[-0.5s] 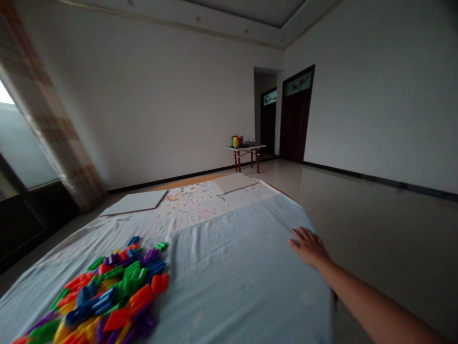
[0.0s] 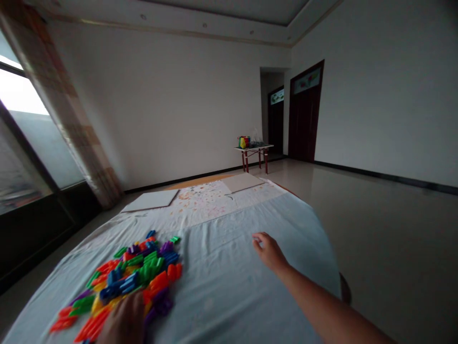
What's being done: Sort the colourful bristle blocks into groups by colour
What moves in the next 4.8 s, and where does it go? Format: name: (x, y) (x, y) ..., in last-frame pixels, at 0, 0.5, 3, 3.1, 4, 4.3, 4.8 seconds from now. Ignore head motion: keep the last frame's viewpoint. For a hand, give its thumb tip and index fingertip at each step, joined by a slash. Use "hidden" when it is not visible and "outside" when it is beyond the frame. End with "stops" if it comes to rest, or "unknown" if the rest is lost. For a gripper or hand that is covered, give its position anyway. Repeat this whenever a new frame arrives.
pile of colourful plastic blocks: (129, 282) (129, 282) (129, 282) (129, 282) (129, 282) (129, 282) (140, 297)
right hand: (256, 239)/(252, 236) (241, 260)/(238, 261) (240, 260)/(235, 262) (240, 260)/(236, 263) (236, 265)/(235, 266) (149, 287)/(144, 289) outside/(67, 316)

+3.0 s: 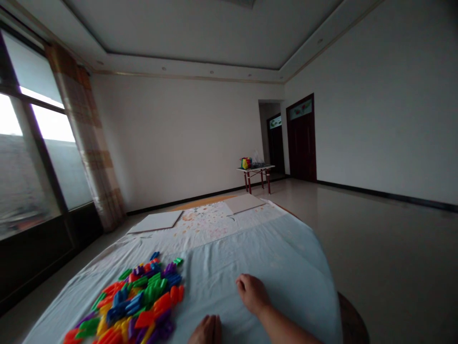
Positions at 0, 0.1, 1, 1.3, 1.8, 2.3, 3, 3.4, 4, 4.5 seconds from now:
pile of colourful plastic blocks: (135, 303) (135, 303) (135, 303) (135, 303) (141, 323) (157, 328) (184, 301) (203, 295) (207, 287) (215, 279)
right hand: (241, 283)/(237, 286) (242, 284)/(237, 286) (237, 288)/(236, 290) (155, 305)/(150, 308) outside/(72, 341) (164, 307)/(166, 296) outside (193, 298)/(192, 296) outside (186, 302)/(186, 292)

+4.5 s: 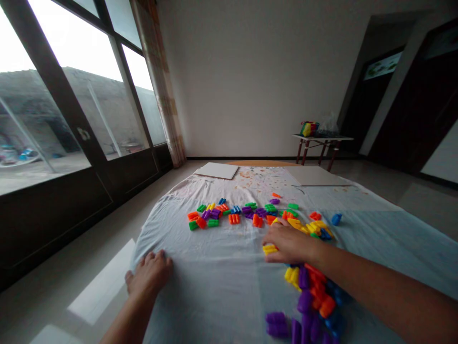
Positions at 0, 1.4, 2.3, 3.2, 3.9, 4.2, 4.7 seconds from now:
pile of colourful plastic blocks: (301, 253) (291, 230) (283, 247) (270, 250) (262, 256) (261, 253) (257, 250)
left hand: (168, 253)/(164, 250) (193, 239)/(183, 232) unknown
right hand: (267, 261)/(262, 249) (222, 208)/(221, 203) (263, 206)/(261, 207) (268, 208)/(263, 210) (266, 234)/(269, 223) (274, 216)/(271, 211) (277, 216)/(274, 213)

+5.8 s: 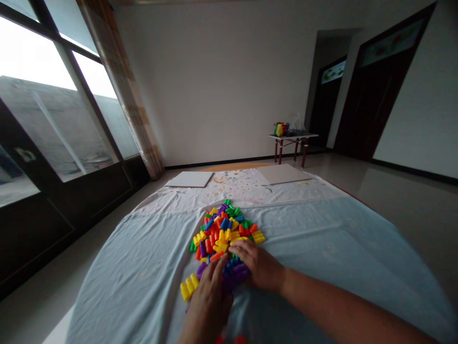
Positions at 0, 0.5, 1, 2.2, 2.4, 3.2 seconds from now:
pile of colourful plastic blocks: (224, 248) (223, 245) (225, 249) (226, 270) (222, 282) (230, 271)
left hand: (219, 292)/(226, 257) (201, 255)/(201, 244) (205, 269)/(206, 250) (215, 227)/(215, 225) (207, 231)/(210, 231) (216, 217)/(215, 214)
right hand: (237, 273)/(227, 250) (231, 209)/(230, 204) (216, 219)/(217, 213) (225, 237)/(221, 231) (224, 242)/(218, 235) (276, 242)/(271, 236)

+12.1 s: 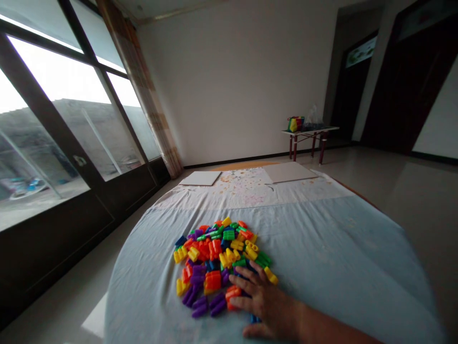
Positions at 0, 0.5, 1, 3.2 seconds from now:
orange plastic block: hidden hidden (223, 248) (297, 239)
right hand: (248, 343)/(231, 305) (225, 285)/(222, 262) (220, 257)/(218, 241) (292, 242)/(294, 232)

